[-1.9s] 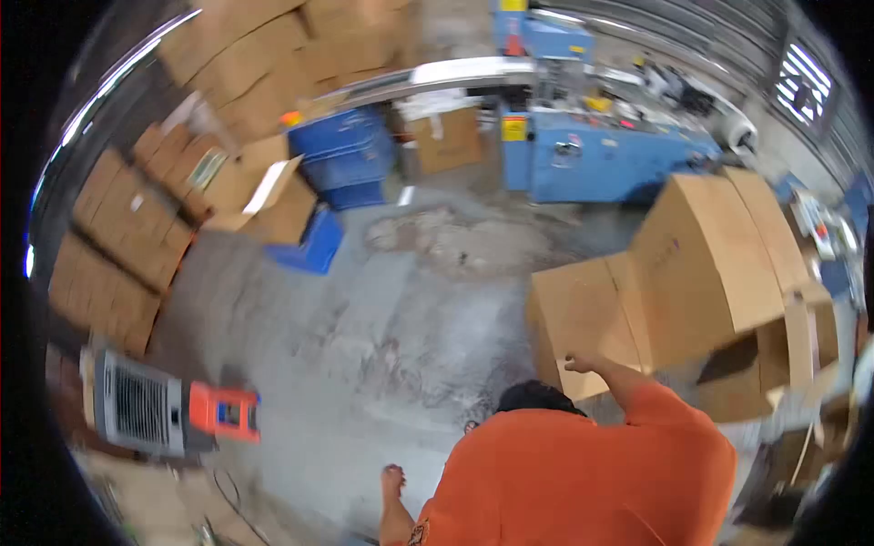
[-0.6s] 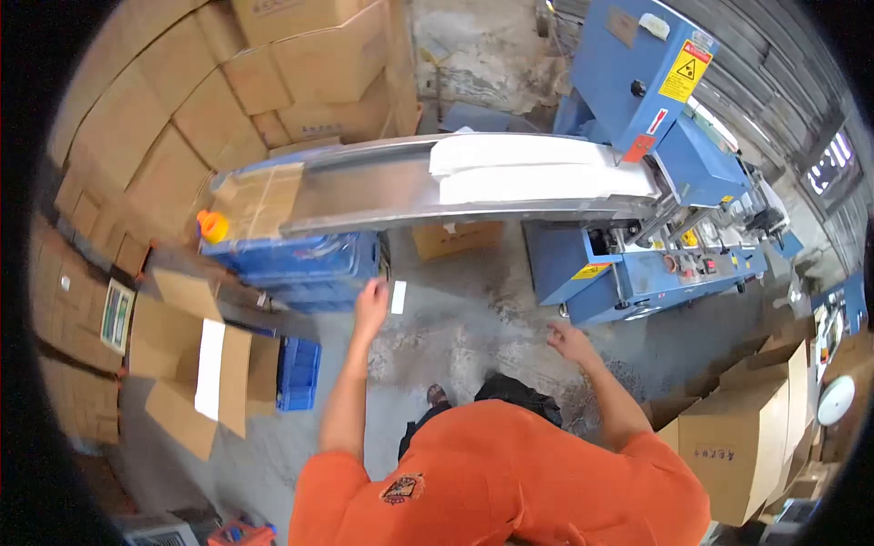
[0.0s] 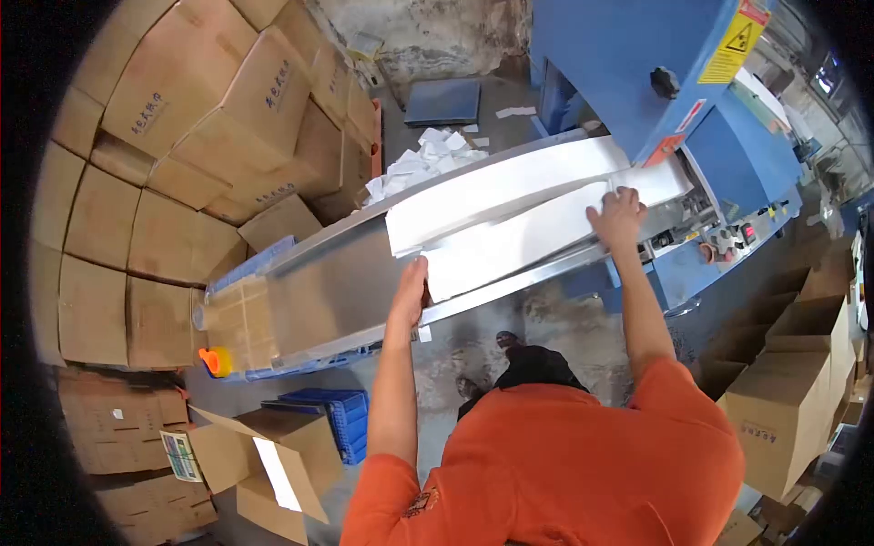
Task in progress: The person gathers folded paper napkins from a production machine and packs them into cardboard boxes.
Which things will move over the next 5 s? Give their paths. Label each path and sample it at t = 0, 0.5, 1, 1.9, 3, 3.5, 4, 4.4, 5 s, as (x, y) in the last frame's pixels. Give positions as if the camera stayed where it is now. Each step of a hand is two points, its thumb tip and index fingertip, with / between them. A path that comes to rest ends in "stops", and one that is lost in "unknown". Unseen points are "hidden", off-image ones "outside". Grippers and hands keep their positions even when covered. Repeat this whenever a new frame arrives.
stack of white folded napkins: (516, 242) (457, 269) (361, 294) (263, 455) hidden hidden hidden hidden (282, 454)
stack of white folded napkins: (498, 188) (498, 188) (498, 188) (498, 188) (498, 188) (483, 187) (393, 285) (322, 296) (223, 477)
left hand: (420, 260)/(425, 275) (354, 279)/(356, 279) (330, 327)/(303, 320) (255, 470)/(260, 475) (246, 380)/(247, 374) (391, 213)/(393, 219) (310, 299)/(302, 298) (294, 317)/(273, 307) (226, 491)/(224, 501)
right hand: (593, 210)/(609, 201) (541, 232)/(542, 202) (396, 297)/(390, 252) (253, 451)/(247, 433) (297, 332)/(289, 319) (562, 148)/(586, 145) (472, 232)/(493, 208) (344, 293)/(346, 251) (221, 464)/(205, 447)

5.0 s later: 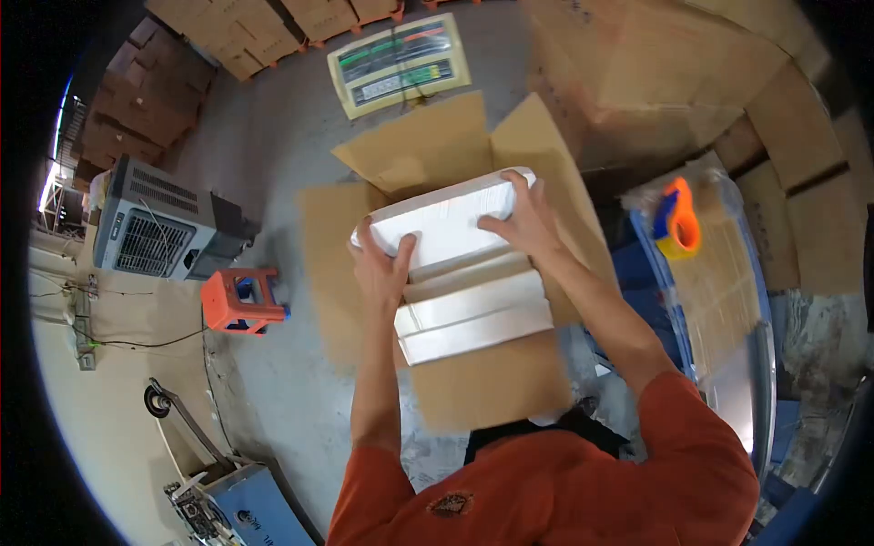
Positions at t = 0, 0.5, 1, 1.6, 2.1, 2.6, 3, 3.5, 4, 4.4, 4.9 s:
stack of white folded napkins: (444, 222) (453, 218) (458, 233) (487, 226) hidden hidden hidden hidden hidden hidden hidden
left hand: (415, 238)/(369, 220) (423, 211)/(409, 210) (434, 248)/(429, 241) (458, 220)/(457, 209) outside (573, 512)/(578, 503) outside outside outside outside outside
right hand: (487, 226)/(511, 176) (464, 210)/(482, 186) (471, 230)/(480, 216) (624, 391)/(633, 377) outside outside outside/(379, 541) outside outside outside outside

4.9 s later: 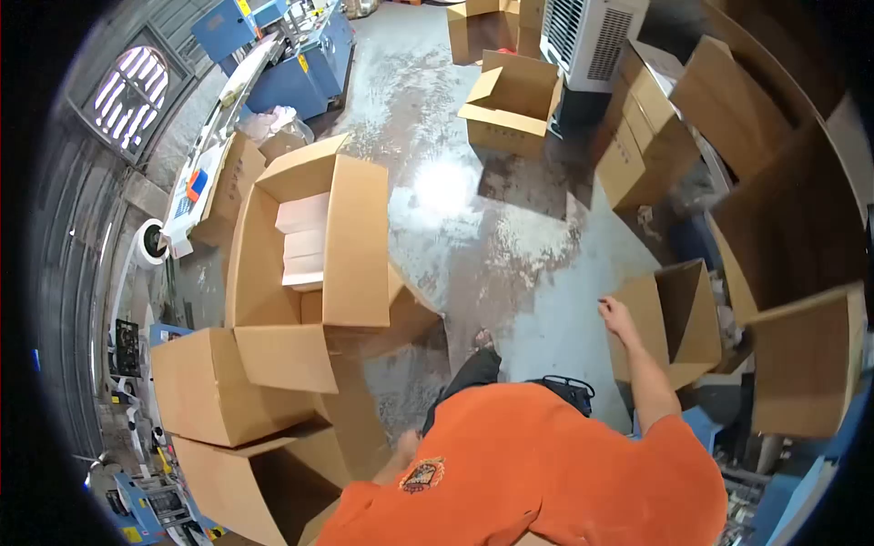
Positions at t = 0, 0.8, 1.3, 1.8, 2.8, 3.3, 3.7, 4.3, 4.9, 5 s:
stack of white folded napkins: hidden hidden (250, 67) (250, 67) (244, 76) (240, 71) (228, 98) (292, 229) (322, 252) (322, 252)
left hand: (422, 431)/(421, 430) (406, 137)/(407, 137) (347, 84)/(347, 85) (292, 76)/(291, 78) (233, 91)/(233, 98) (236, 80)/(232, 90) (232, 98)/(229, 111) (299, 224)/(318, 236) (319, 223)/(322, 229) (278, 213)/(275, 224)
right hand: (598, 312)/(601, 305) (524, 121)/(526, 123) (439, 82)/(440, 85) (376, 66)/(379, 68) (256, 63)/(255, 61) (245, 64)/(237, 62) (230, 93)/(212, 99) (275, 227)/(257, 250) (256, 177)/(247, 191) (237, 160)/(228, 169)

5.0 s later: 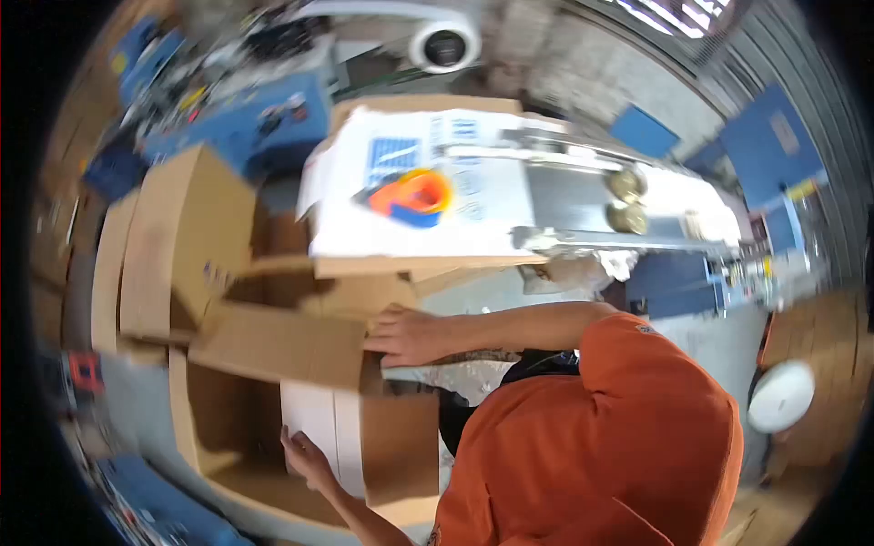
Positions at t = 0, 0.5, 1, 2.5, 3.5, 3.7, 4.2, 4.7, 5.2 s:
stack of white folded napkins: (679, 188) (679, 188) (679, 188) (644, 217) (246, 469) (242, 445) (270, 416) (256, 395) hidden
round tape-wrapped weight: (627, 218) (627, 218) (700, 222) stops
left hand: (301, 435)/(288, 427) (619, 217)/(608, 203) (687, 205)/(677, 192) (610, 213)/(604, 192) (254, 485)/(238, 502) (241, 459)/(229, 473) (269, 434)/(266, 439) (253, 428)/(253, 431) (486, 214)/(475, 199)
right hand: (389, 367)/(370, 349) (691, 228)/(690, 227) (709, 229)/(709, 215) (665, 217)/(667, 194) (260, 436)/(229, 404) (245, 417)/(227, 388) (268, 402)/(256, 377) (265, 422)/(256, 415) (597, 192)/(597, 171)

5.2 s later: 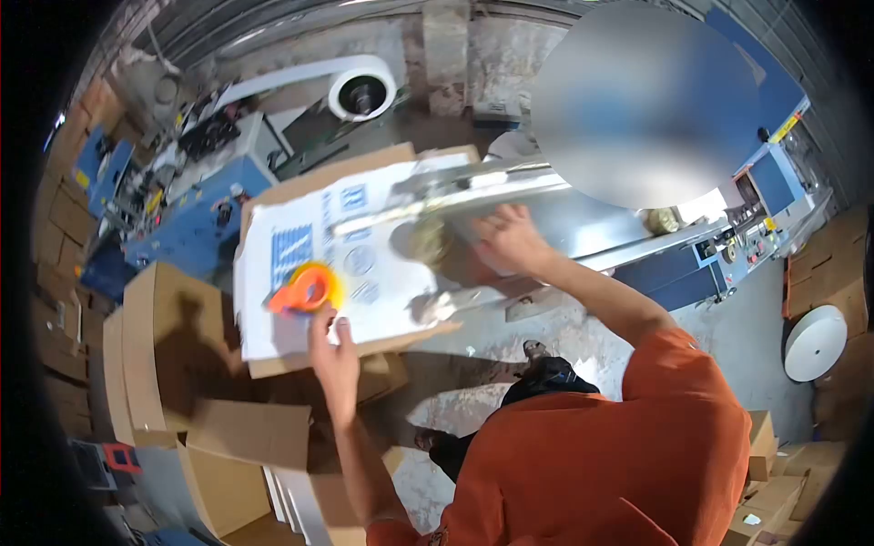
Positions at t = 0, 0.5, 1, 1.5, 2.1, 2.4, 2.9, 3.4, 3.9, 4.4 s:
round tape-wrapped weight: (426, 240) (557, 217) (661, 182) (667, 189) hidden hidden hidden hidden hidden hidden
left hand: (334, 324)/(324, 310) (536, 217)/(525, 211) (649, 191)/(638, 187) (601, 280)/(589, 265) outside outside outside outside outside outside
right hand: (480, 250)/(473, 224) (638, 202)/(637, 183) (675, 222)/(673, 201) (645, 248)/(642, 217) unknown

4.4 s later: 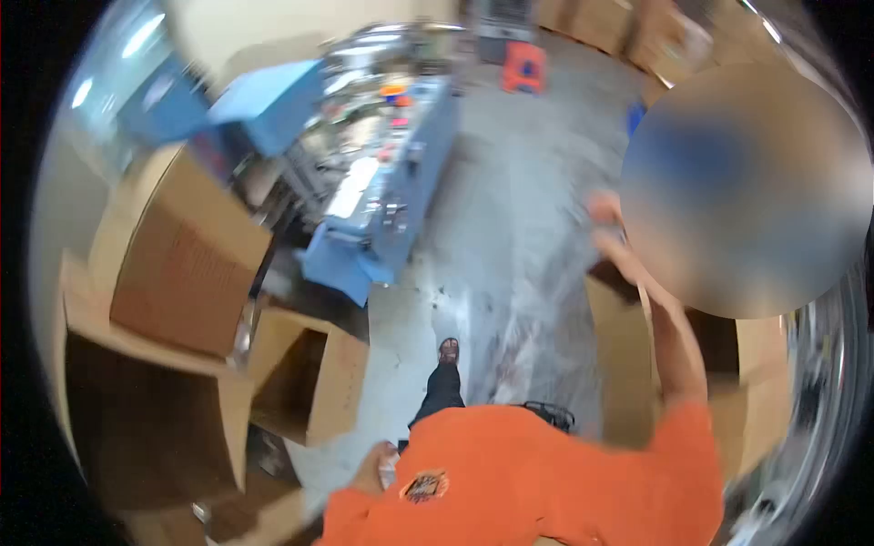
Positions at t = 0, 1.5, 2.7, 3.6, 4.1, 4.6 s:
left hand: (396, 446)/(391, 449) (529, 118)/(527, 122) (716, 93)/(716, 94) (761, 86)/(765, 85) (769, 95)/(772, 95) (780, 129)/(781, 131)
right hand: (595, 248)/(595, 213) (609, 206)/(610, 214) (671, 192)/(669, 198) (738, 218)/(738, 220) (722, 202)/(722, 207) (720, 191)/(718, 198)

